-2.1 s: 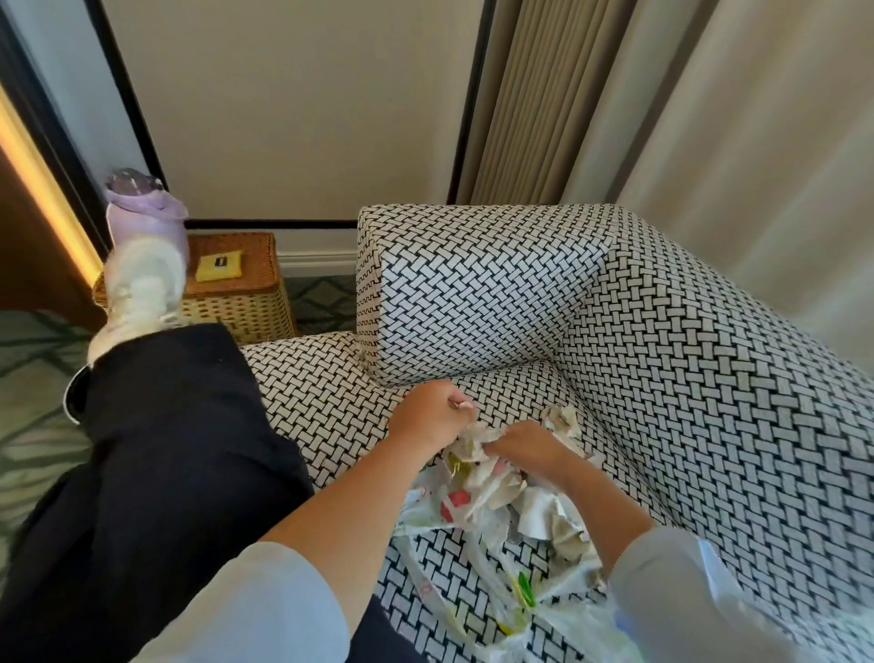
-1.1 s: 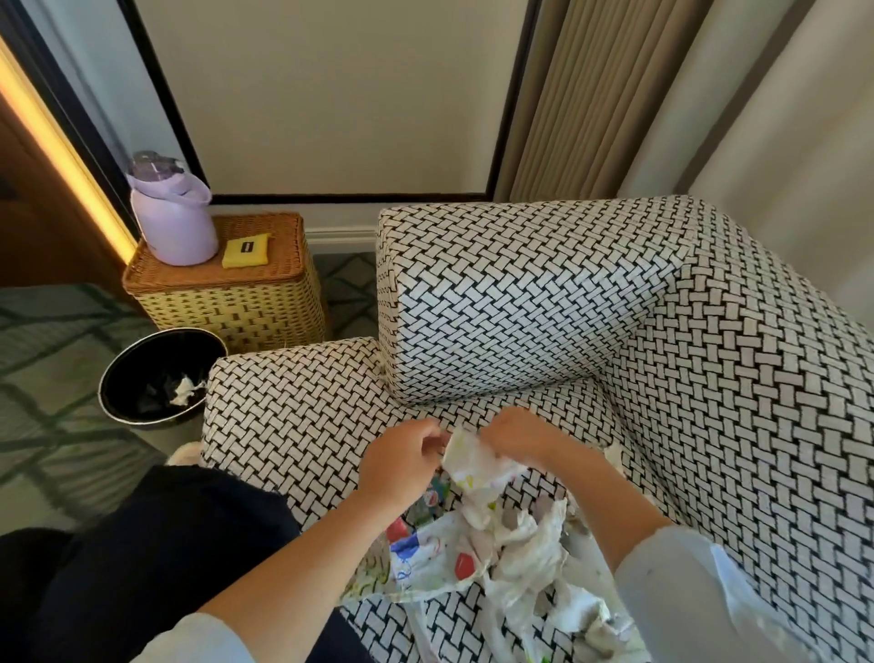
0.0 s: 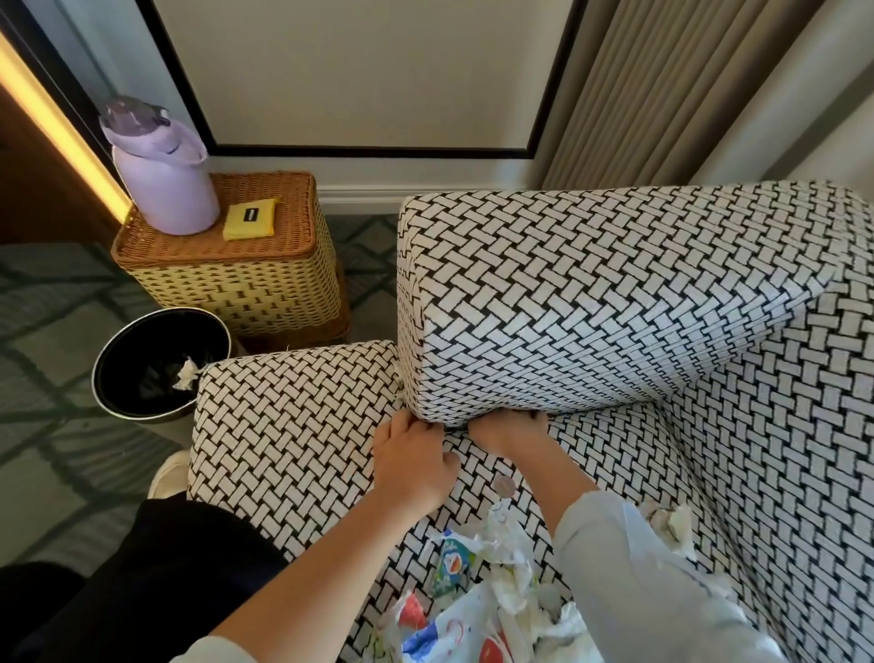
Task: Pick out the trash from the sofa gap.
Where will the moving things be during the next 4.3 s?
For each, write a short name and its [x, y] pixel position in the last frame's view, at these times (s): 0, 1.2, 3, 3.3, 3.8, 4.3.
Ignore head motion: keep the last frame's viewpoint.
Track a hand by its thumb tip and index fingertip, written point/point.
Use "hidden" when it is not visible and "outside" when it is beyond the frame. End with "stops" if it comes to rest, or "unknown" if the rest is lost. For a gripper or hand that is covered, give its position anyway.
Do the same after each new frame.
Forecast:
white plastic bag with colorful print: [455, 622] [455, 622] [455, 622] [455, 622] [455, 622] [473, 636]
left hand: [452, 443]/[446, 425] [449, 438]/[445, 425] [409, 431]/[415, 416] [406, 432]/[416, 413] [414, 452]/[427, 411] [506, 564]/[500, 558]
right hand: [479, 422]/[477, 429] [480, 444]/[467, 443] [396, 454]/[414, 451] [425, 411]/[441, 407] [430, 438]/[423, 450] [513, 535]/[492, 546]

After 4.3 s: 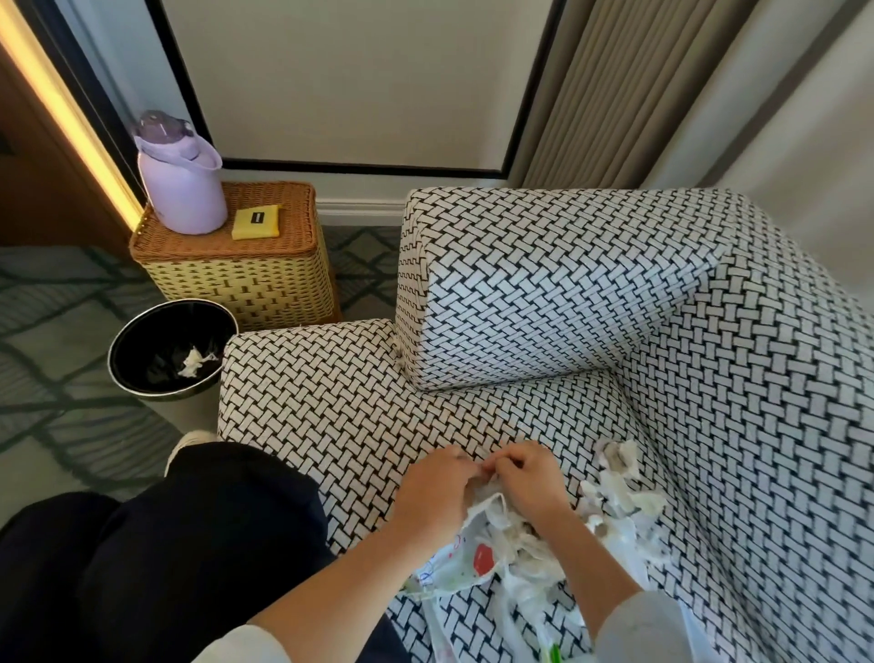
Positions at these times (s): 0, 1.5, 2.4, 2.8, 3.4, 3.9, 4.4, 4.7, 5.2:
crumpled white tissue: hidden hidden hidden hidden hidden [400, 374] [403, 387] [406, 400] [442, 454]
left hand: [492, 479]/[486, 480] [398, 343]/[396, 321] [397, 335]/[395, 320] [389, 331]/[394, 335] [394, 360]/[391, 368] [398, 386]/[396, 386] [403, 394]/[398, 396] [410, 415]/[401, 412] [424, 438]/[425, 440]
right hand: [496, 466]/[480, 471] [392, 400]/[378, 360] [432, 394]/[422, 409] [433, 394]/[422, 410] [433, 405]/[414, 409] [423, 406]/[416, 389] [421, 382]/[406, 407] [409, 390]/[403, 412] [432, 420]/[436, 433]

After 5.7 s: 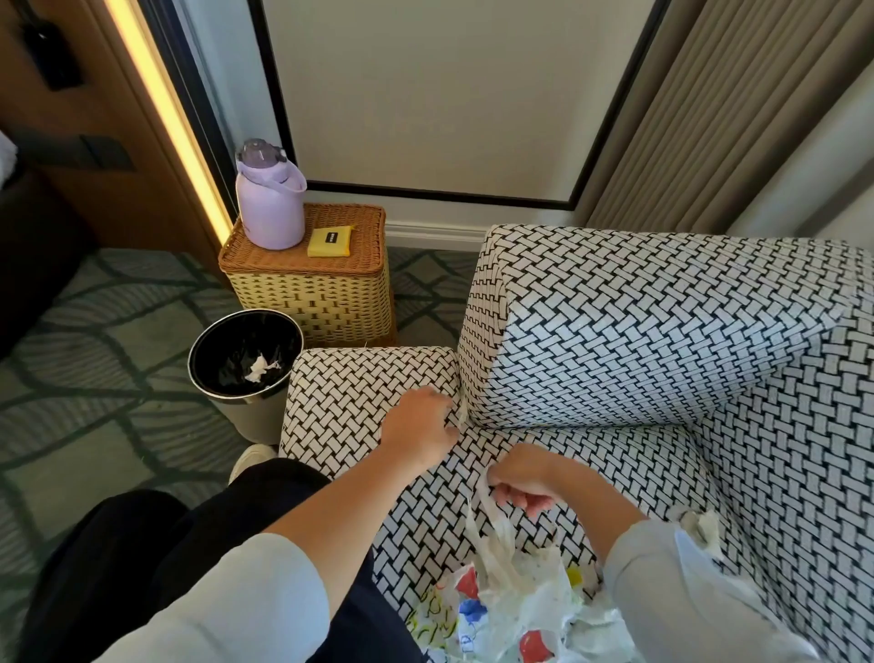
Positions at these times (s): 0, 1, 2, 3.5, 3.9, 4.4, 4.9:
crumpled white tissue: [494, 526] [493, 526] [493, 530] [472, 529] stops
left hand: [460, 426]/[455, 394] [481, 419]/[468, 365] [482, 411]/[472, 391] [477, 408]/[469, 352] [462, 399]/[464, 352] [462, 379]/[454, 338] [460, 373]/[456, 356]
right hand: [492, 476]/[501, 497] [494, 478]/[505, 504] [494, 478]/[505, 501] [486, 429]/[488, 440] [482, 433]/[481, 435] [482, 434]/[485, 440] [466, 434]/[477, 421]

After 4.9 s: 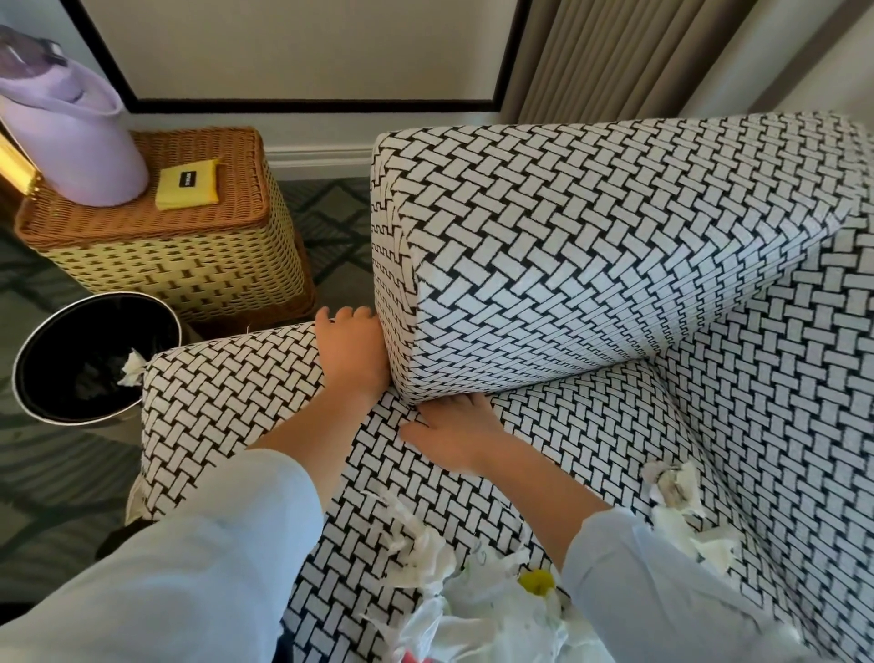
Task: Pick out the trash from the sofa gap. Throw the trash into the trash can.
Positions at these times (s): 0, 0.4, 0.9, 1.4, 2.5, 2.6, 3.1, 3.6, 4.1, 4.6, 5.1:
crumpled white tissue: [423, 554] [423, 554] [423, 554] [439, 550] [333, 471] [268, 434] [115, 343] [121, 357] [128, 368] stops
left hand: [385, 344]/[378, 322] [395, 343]/[392, 309] [392, 454]/[418, 436] [417, 569]/[430, 531] [250, 421]/[289, 407] [172, 386]/[214, 363] [53, 328]/[63, 312] [50, 332]/[67, 332] [60, 265]/[78, 258] [180, 338]/[199, 347] outside
right hand: [402, 425]/[416, 397] [404, 424]/[414, 392] [432, 446]/[414, 415] [424, 621]/[437, 572] [318, 433]/[287, 442] [234, 397]/[204, 406] [88, 318]/[78, 325] [104, 317]/[105, 319] [113, 274]/[105, 268] [217, 404]/[220, 380] outside

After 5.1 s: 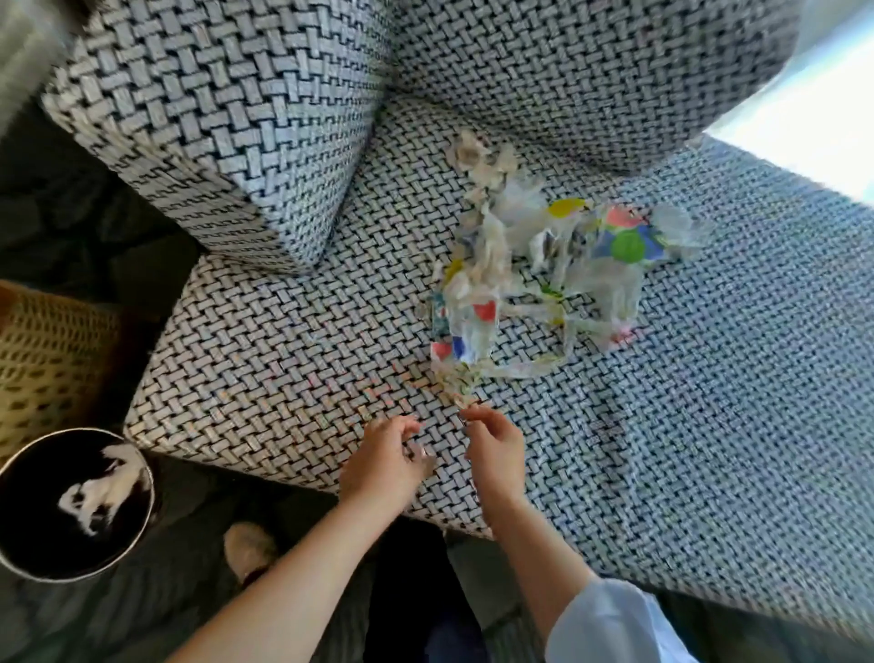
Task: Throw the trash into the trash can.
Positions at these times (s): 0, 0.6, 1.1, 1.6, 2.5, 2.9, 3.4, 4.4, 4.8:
white plastic bag with colorful print: [471, 325] [471, 325] [474, 331] [503, 316] [23, 442] outside [92, 486] [71, 523] [71, 523]
left hand: [436, 453]/[421, 423] [441, 375]/[454, 380] [478, 373]/[457, 349] [471, 320]/[487, 343] outside/[20, 493] outside [48, 500]/[79, 487] [152, 401]/[165, 397] [368, 389]/[373, 383]
right hand: [472, 426]/[457, 413] [504, 361]/[503, 340] [506, 372]/[526, 274] [537, 313]/[522, 317] [31, 430]/[16, 445] outside [97, 485]/[101, 488] [224, 405]/[208, 394] [421, 415]/[421, 395]

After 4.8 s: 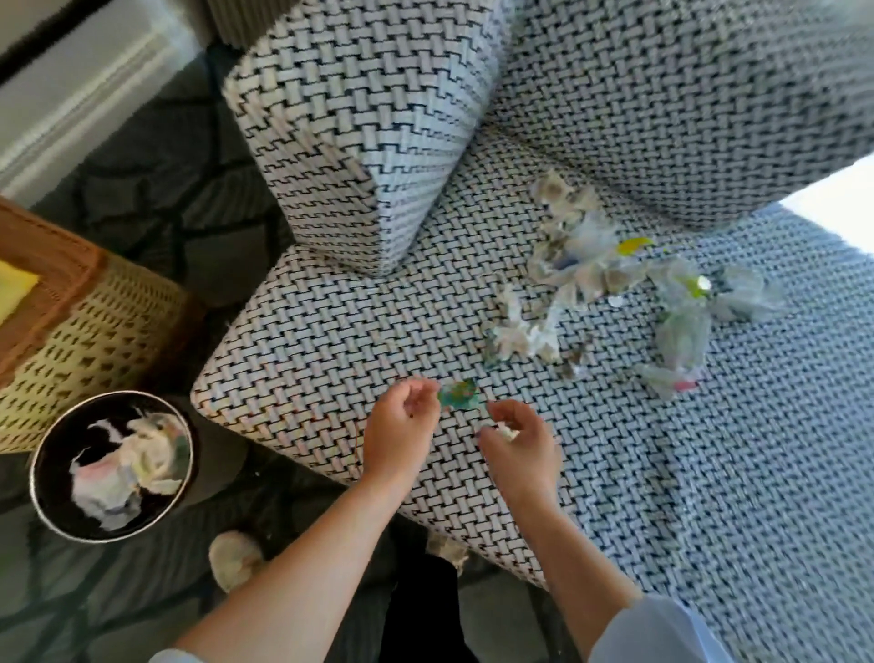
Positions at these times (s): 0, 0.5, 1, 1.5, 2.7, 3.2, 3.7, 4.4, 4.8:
small blue-green wrapper: [459, 394] [470, 406] [502, 345] hidden [112, 473] [113, 479] [123, 496] stops
torn white tissue wad: [527, 332] [527, 332] [535, 332] [526, 346] [134, 431] [139, 447] [138, 456] stops
left hand: [435, 393]/[442, 387] [475, 410]/[477, 394] [520, 352]/[513, 308] [518, 359]/[518, 338] [85, 463]/[84, 444] [80, 473]/[75, 442] [121, 445]/[124, 420] [486, 390]/[499, 376] [544, 374]/[555, 354]
right hand: [483, 428]/[485, 408] [521, 439]/[512, 429] [545, 354]/[555, 306] [547, 353]/[544, 342] [104, 450]/[80, 442] [95, 468]/[98, 441] [154, 422]/[136, 409] [537, 396]/[528, 383] [561, 375]/[599, 328]

